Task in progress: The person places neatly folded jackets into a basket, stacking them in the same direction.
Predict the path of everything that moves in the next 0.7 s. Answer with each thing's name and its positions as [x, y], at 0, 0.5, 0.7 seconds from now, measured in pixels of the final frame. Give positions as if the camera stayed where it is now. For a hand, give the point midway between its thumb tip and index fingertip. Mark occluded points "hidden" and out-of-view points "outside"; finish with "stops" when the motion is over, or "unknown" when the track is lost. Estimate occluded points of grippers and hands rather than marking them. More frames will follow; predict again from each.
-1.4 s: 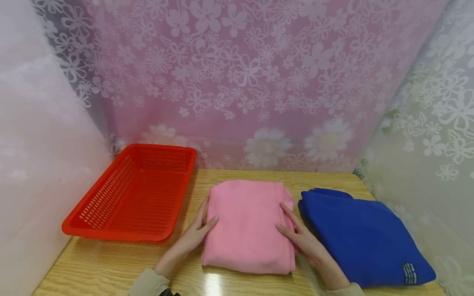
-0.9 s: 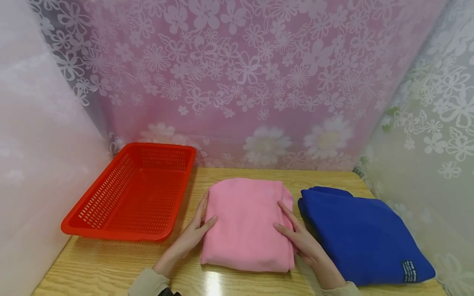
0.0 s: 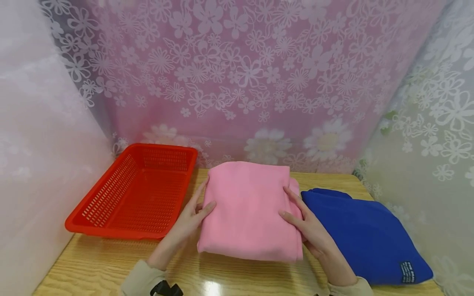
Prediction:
folded pink jacket: [250, 211] [224, 181] [197, 170]
left hand: [216, 189] [190, 162] [162, 152]
right hand: [287, 197] [265, 167] [240, 156]

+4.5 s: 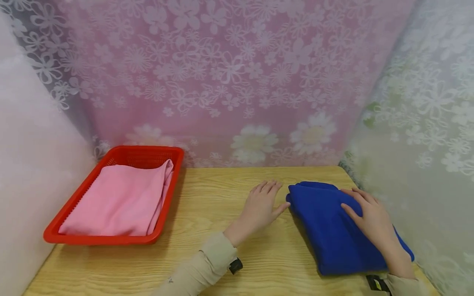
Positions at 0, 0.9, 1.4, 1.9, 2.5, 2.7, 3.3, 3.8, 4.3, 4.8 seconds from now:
folded blue jacket: [346, 229] [341, 228] [326, 226] [312, 224] [292, 223] [284, 222] [261, 220] [246, 220] stops
left hand: [291, 193] [329, 222] [315, 222] unknown
right hand: [346, 197] [358, 214] [344, 212] [331, 210] [311, 209] [304, 208] [279, 207] [260, 209] [266, 211] [282, 209]

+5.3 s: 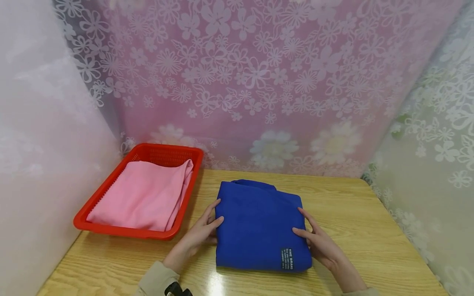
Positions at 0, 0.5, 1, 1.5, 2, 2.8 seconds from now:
folded blue jacket: [261, 225] [265, 220] [260, 206] [208, 183] [142, 179] [141, 188]
left hand: [228, 208] [228, 200] [219, 185] [170, 161] [110, 153] [128, 170]
right hand: [302, 217] [308, 210] [305, 194] [258, 172] [195, 173] [168, 196]

